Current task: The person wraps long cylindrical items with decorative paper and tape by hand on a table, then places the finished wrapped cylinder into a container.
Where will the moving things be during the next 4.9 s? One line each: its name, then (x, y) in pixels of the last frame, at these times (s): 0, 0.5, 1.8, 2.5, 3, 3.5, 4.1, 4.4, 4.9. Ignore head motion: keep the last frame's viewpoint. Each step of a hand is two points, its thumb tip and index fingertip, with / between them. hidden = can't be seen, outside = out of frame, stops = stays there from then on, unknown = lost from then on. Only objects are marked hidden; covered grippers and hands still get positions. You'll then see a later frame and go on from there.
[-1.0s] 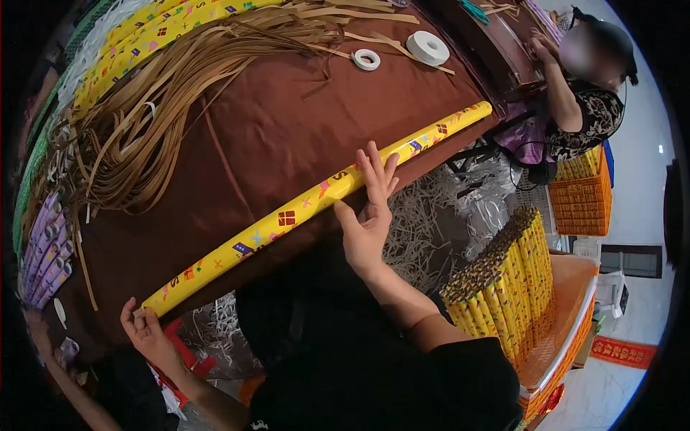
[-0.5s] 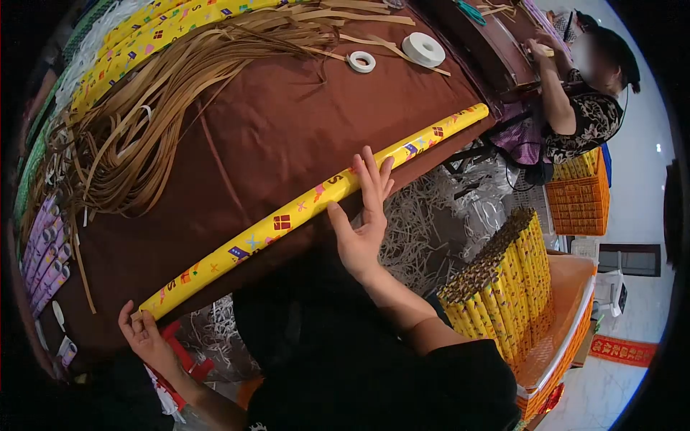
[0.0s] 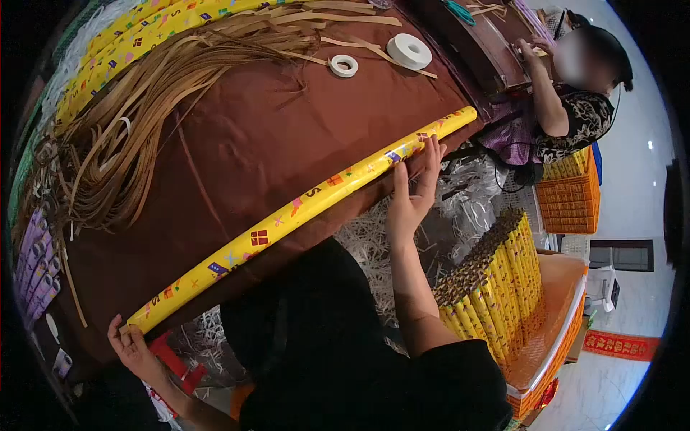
long tube wrapped in yellow patterned paper: (302, 209) (312, 203) (327, 191) (232, 252) (222, 86) (405, 4) (514, 247) (510, 290) (507, 322)
right hand: (394, 165)/(426, 140) (353, 194)/(374, 141) (485, 105)/(494, 96) (443, 124)/(442, 94) (400, 230)/(410, 211) (374, 260)/(372, 249) (478, 265)/(466, 262) (497, 279)/(488, 273) (507, 307)/(510, 319)

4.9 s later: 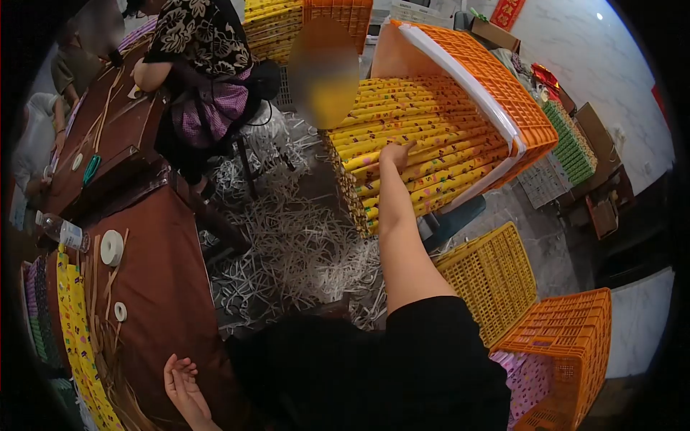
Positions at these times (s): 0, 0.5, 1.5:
right hand: (398, 145)/(417, 142) (392, 145)/(396, 153) (328, 199)/(321, 175)

